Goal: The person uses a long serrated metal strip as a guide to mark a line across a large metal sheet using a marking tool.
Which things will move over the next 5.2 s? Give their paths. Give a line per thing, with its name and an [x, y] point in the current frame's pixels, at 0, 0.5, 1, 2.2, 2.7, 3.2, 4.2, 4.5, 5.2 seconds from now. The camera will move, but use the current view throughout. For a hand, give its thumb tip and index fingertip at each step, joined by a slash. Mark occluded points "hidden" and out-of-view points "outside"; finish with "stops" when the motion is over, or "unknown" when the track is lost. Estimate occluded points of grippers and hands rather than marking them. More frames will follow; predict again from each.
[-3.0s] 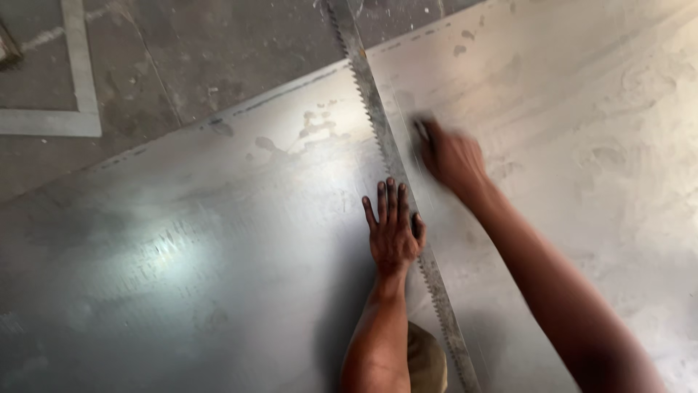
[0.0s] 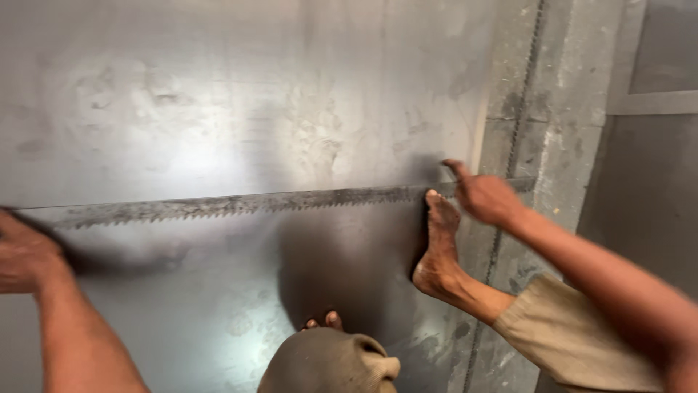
long serrated metal strip: hidden [148, 202] [145, 197] [136, 209] [141, 209] [128, 203] [45, 183] [31, 180] [20, 178]
right hand: [462, 190]/[457, 166] [381, 204]/[399, 181] [391, 204]/[408, 186] [385, 207]/[402, 188] [385, 206]/[402, 187] [389, 185]/[404, 169] outside outside outside

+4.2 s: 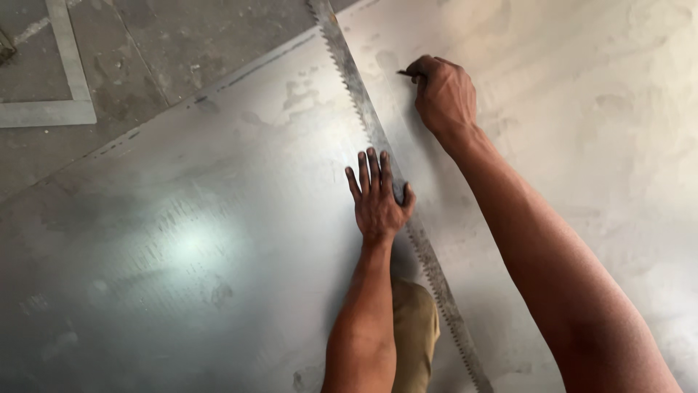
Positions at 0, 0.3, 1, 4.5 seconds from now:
long serrated metal strip: [416, 235] [419, 233] [421, 231] [413, 262]
small dark pointed marking tool: [406, 73] [384, 33] [347, 18] hidden
left hand: [406, 184]/[381, 154] [406, 185]/[383, 156] [412, 186]/[391, 157] [373, 171]/[360, 149]
right hand: [424, 74]/[413, 71] [401, 35]/[392, 30] [362, 31]/[355, 26] outside

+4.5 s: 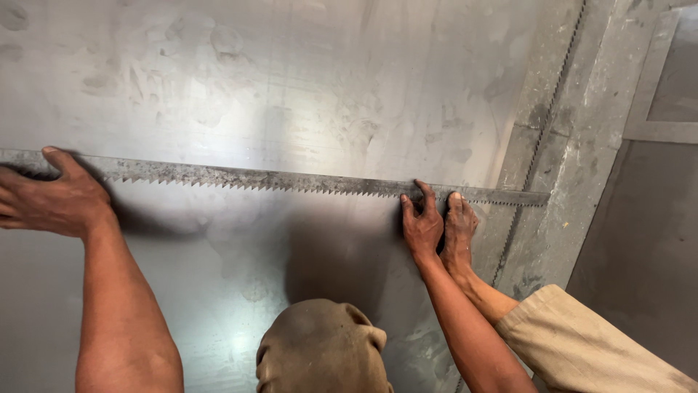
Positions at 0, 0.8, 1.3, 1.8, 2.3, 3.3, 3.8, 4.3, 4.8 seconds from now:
long serrated metal strip: [196, 175] [167, 165] [126, 160] [121, 154] [139, 162] hidden hidden [203, 177] [198, 176]
small dark pointed marking tool: hidden [103, 55] outside outside [350, 159] hidden hidden hidden hidden
left hand: [50, 161]/outside [60, 140]/outside [63, 137]/outside [75, 136]/[18, 138] [58, 138]/outside unknown
right hand: [403, 197]/[419, 181] [124, 62]/[100, 48] outside outside [366, 161]/[335, 155] [533, 198]/[511, 186] [526, 199]/[518, 193] [401, 198]/[413, 180] [395, 203]/[412, 186]

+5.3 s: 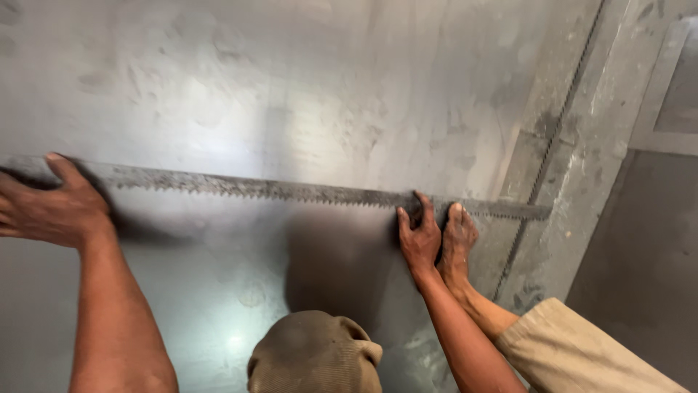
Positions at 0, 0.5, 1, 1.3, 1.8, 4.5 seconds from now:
long serrated metal strip: [191, 182] [179, 167] [145, 159] [124, 157] [126, 156] [214, 184]
small dark pointed marking tool: hidden [345, 109] outside outside outside hidden
left hand: [53, 160]/outside [80, 141]/outside [81, 137]/[2, 140] [71, 132]/outside [87, 133]/[15, 129] [72, 159]/[15, 172]
right hand: [400, 210]/[418, 193] [350, 116]/[336, 103] outside outside outside [407, 215]/[428, 197]

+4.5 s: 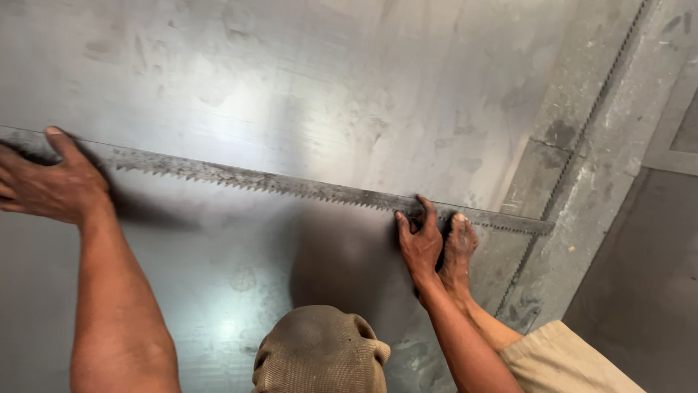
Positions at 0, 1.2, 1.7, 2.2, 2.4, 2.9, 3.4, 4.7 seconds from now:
long serrated metal strip: [196, 170] [193, 176] [190, 175] [192, 174] [184, 173] [134, 168] [111, 153] [103, 145]
small dark pointed marking tool: hidden hidden hidden hidden hidden [107, 71] outside outside
right hand: [398, 216]/[421, 199] [402, 220]/[425, 204] [402, 219]/[425, 202] [403, 220]/[426, 204] [404, 217]/[427, 202] [120, 77]/[103, 68] outside outside

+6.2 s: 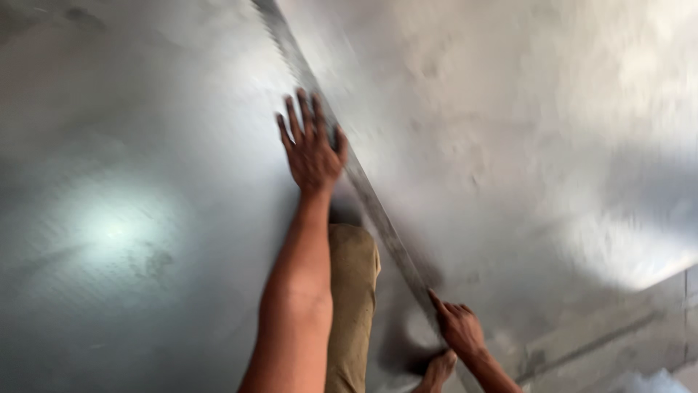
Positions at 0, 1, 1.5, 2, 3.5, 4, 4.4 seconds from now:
long serrated metal strip: [365, 194] [334, 186] [352, 215] [347, 209] [352, 222] stops
left hand: [337, 125]/[313, 93] [310, 106]/[297, 106] [299, 113]/[277, 119] [293, 110]/[274, 95] [295, 125]/[275, 107] [294, 122]/[276, 128] [297, 124]/[273, 115]
right hand: [437, 306]/[428, 281] outside [427, 339]/[444, 336] [413, 337]/[431, 338] [419, 347]/[436, 348] stops

